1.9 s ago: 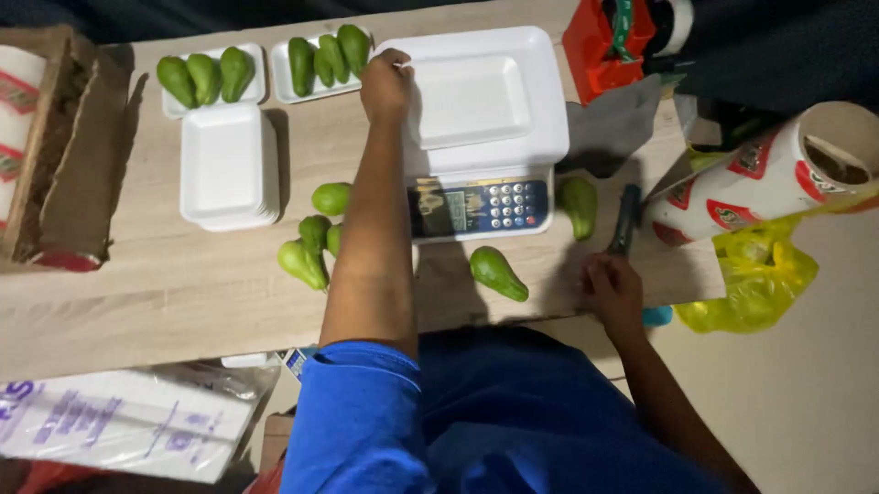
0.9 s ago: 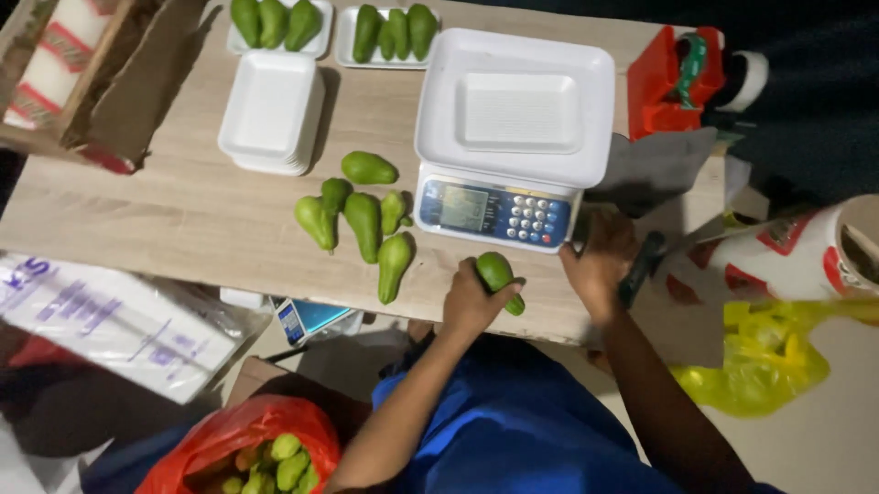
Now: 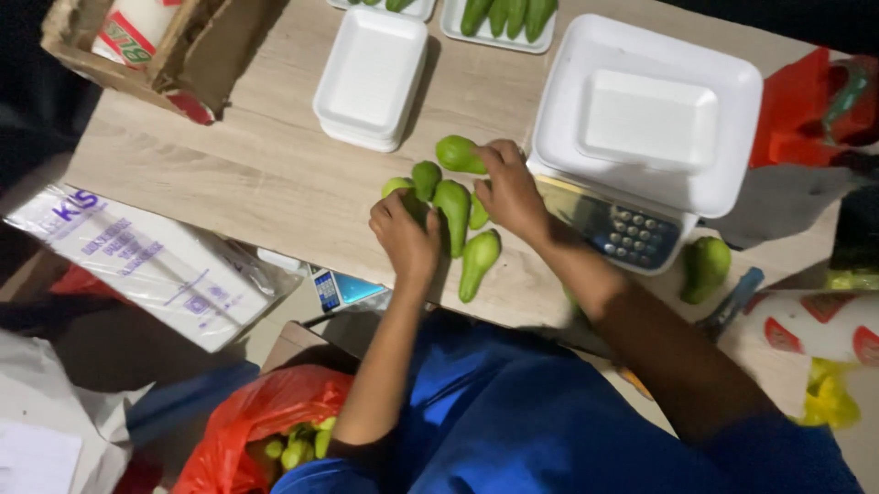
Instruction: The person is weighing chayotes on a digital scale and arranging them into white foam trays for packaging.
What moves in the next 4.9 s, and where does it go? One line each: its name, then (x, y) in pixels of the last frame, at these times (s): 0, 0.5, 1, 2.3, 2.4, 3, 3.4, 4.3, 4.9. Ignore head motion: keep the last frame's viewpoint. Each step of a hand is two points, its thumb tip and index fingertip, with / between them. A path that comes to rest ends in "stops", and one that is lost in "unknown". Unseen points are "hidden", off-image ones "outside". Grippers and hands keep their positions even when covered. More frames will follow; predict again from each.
pale green pear-shaped chayote: (401, 196) (387, 202) (555, 122) (658, 120) stops
plump green chayote: (463, 154) (463, 144) (625, 113) (701, 126) stops
long light green chayote: (478, 262) (478, 262) (478, 262) (478, 262) (478, 262) (478, 262) (478, 262) (495, 263) (603, 138)
left hand: (435, 213)/(404, 192) (406, 213)/(370, 181) (577, 140)/(533, 87) (453, 164)/(442, 180) (404, 199)/(392, 219) (405, 227)/(395, 234) (425, 216)/(413, 201) (508, 286)/(479, 244) (630, 159)/(602, 100)
right hand: (478, 182)/(473, 148) (460, 164)/(464, 121) (614, 127)/(648, 74) (726, 239)/(726, 232) (714, 271)/(713, 271) (593, 280)/(589, 272) (614, 289)/(609, 282) (695, 278)/(688, 274) (686, 290)/(675, 287)

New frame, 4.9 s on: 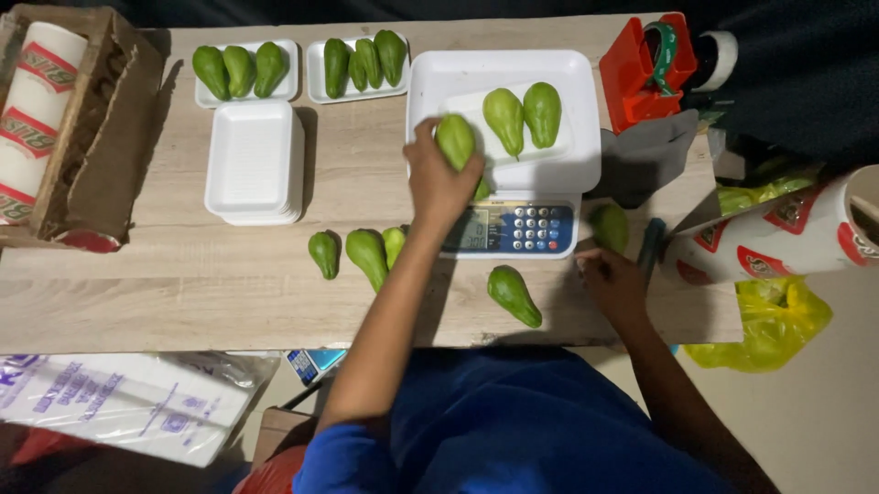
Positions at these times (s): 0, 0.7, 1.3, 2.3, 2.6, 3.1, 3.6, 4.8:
long light green chayote: (459, 148) (470, 124) (459, 123) (459, 123) (459, 123) (459, 123) (464, 119) (473, 284)
left hand: (481, 161)/(439, 119) (478, 119)/(444, 95) (225, 243)/(217, 276) (225, 260)/(219, 289) (223, 257)/(216, 288) (402, 122)/(390, 103) (473, 112)/(444, 83) (476, 309)/(482, 281)
right hand: (585, 255)/(577, 255) (575, 265)/(570, 265) (536, 264)/(529, 257) (555, 134)/(548, 131) (655, 136)/(641, 132) (582, 237)/(609, 197) (584, 242)/(613, 194) (518, 301)/(511, 259)

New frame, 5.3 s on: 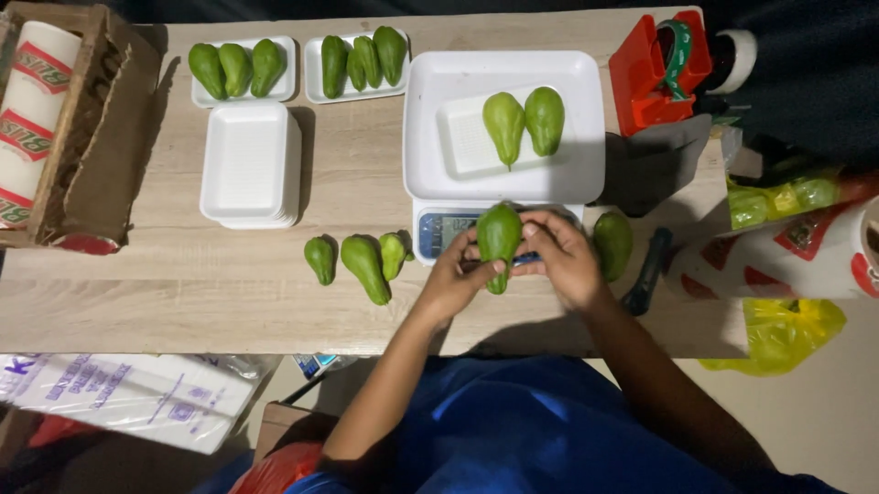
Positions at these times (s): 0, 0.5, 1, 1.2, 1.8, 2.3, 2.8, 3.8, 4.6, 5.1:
small dark green chayote: (320, 258) (320, 258) (320, 258) (320, 258) (320, 258) (320, 258) (320, 258) (320, 258) (311, 242) (442, 134)
small slim pale chayote: (393, 254) (393, 254) (393, 254) (393, 254) (393, 254) (393, 254) (393, 254) (396, 246) (293, 250) (418, 126)
long dark green chayote: (499, 242) (462, 131) (462, 137) (462, 137) (462, 137) (461, 131) (448, 120) (517, 308) (514, 305) (510, 300)
left hand: (504, 263)/(489, 231) (470, 146)/(436, 121) (454, 143)/(419, 135) (351, 172)/(339, 171) (282, 210)/(275, 209) (474, 153)/(442, 115) (462, 132)/(410, 113) (408, 260)/(383, 230) (322, 241)/(296, 250) (457, 127)/(431, 131)
right hand: (527, 227)/(521, 217) (556, 249)/(550, 235) (559, 249)/(555, 236) (563, 246)/(558, 235) (538, 241)/(533, 232) (530, 253)/(524, 245) (565, 266)/(553, 259) (528, 308)/(529, 283) (531, 296)/(531, 278) (526, 291)/(528, 276)

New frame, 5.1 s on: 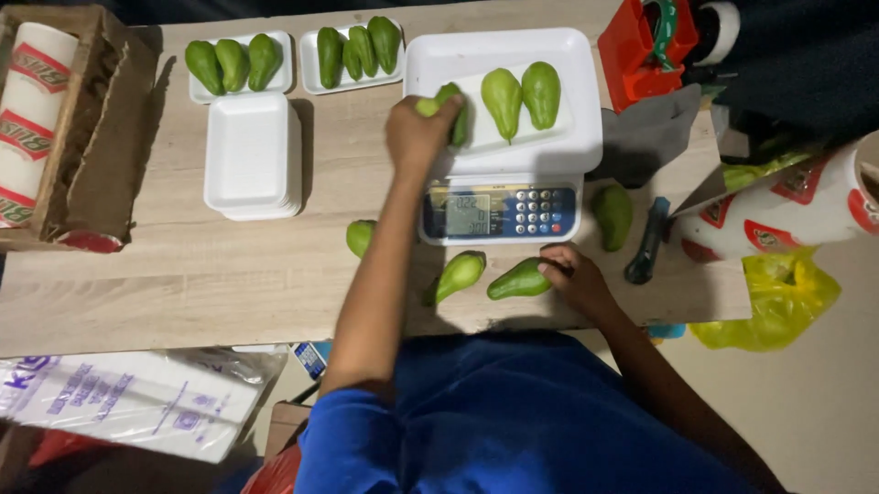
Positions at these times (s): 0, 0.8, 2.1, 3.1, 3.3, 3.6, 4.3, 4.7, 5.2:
pale green pear-shaped chayote: (501, 102) (501, 102) (486, 85) (449, 61) (439, 70) (442, 83) (445, 88) (445, 91) (437, 98)
plump green chayote: (541, 93) (541, 93) (541, 93) (541, 93) (541, 93) (541, 93) (520, 101) (514, 91) (510, 95)
small dark green chayote: (452, 113) (470, 110) (453, 95) (481, 110) (482, 110) (483, 110) (479, 100) stops
small slim pale chayote: (427, 107) (445, 99) hidden hidden (416, 78) (408, 127) hidden hidden hidden
left hand: (466, 105)/(440, 112) (474, 93)/(450, 115) (468, 95)/(444, 73) (430, 73)/(436, 69) (429, 89)/(435, 76) (452, 93)/(436, 71) (468, 88)/(447, 73) (462, 93)/(444, 76) (461, 101)/(431, 76)
right hand: (540, 267)/(540, 253) (583, 121)/(578, 101) (480, 94)/(502, 50) (440, 77)/(458, 36) (436, 95)/(446, 45) (479, 95)/(468, 77) (509, 70)/(506, 39) (503, 92)/(527, 73) (504, 76)/(548, 54)

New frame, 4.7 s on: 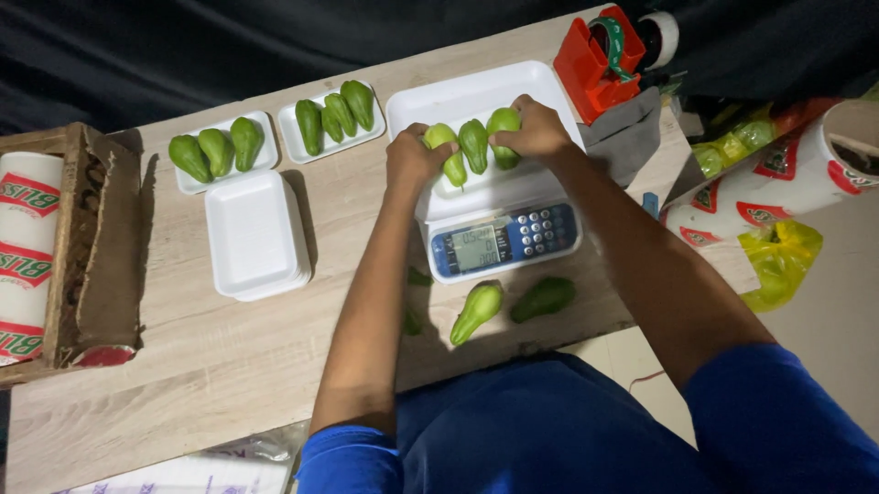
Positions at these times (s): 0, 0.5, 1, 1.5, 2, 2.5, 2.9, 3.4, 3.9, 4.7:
pale green pear-shaped chayote: (445, 151) (440, 160) (449, 173) (457, 163) (457, 163) (457, 163) (457, 163) (457, 163) (459, 171) (453, 165)
plump green chayote: (504, 136) (503, 141) (511, 147) (511, 147) (511, 147) (507, 142) (522, 132) (517, 139) stops
small slim pale chayote: hidden hidden hidden (410, 122) (516, 119) (480, 135) (494, 143) (494, 161) (492, 145) (497, 137)
left hand: (452, 144)/(430, 131) (454, 152)/(418, 134) (438, 135)/(393, 126) (424, 118)/(418, 127) (498, 112)/(504, 87) (486, 121)/(468, 114) (499, 128)/(484, 118) (497, 143)/(483, 129) (448, 116)/(448, 114) (482, 155)/(466, 113)
right hand: (493, 138)/(510, 117) (492, 125)/(525, 96) (519, 106)/(540, 80) (522, 105)/(537, 88) (506, 119)/(519, 102) (493, 135)/(511, 118) (513, 131)/(529, 109) (517, 140)/(516, 102) (500, 139)/(488, 118) (494, 143)/(494, 92)

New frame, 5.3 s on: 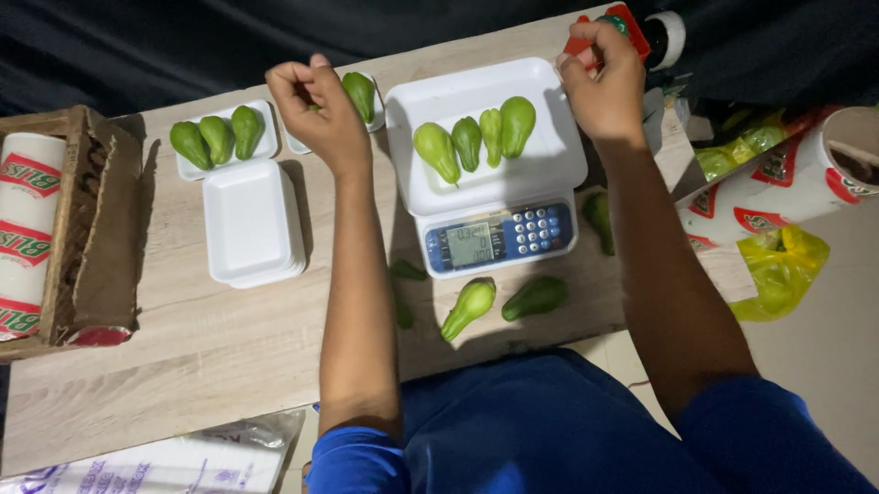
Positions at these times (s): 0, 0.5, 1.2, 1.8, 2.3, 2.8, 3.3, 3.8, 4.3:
pale green pear-shaped chayote: (437, 150) (437, 150) (441, 142) (441, 144) (441, 144) (444, 147) (418, 131) (301, 285) (336, 298)
left hand: (312, 60)/(318, 87) (364, 81)/(368, 79) (451, 144)/(418, 122) (302, 123)/(307, 117) (336, 144)/(335, 135) (446, 124)/(420, 129) (410, 105)/(394, 115) (277, 258)/(276, 260) (341, 281)/(329, 289)
right hand: (567, 56)/(571, 31) (553, 78)/(550, 62) (499, 129)/(491, 103) (579, 165)/(575, 145) (608, 254)/(599, 239) (545, 286)/(550, 285) (547, 291)/(552, 282) (540, 300)/(543, 276) (491, 322)/(463, 299)

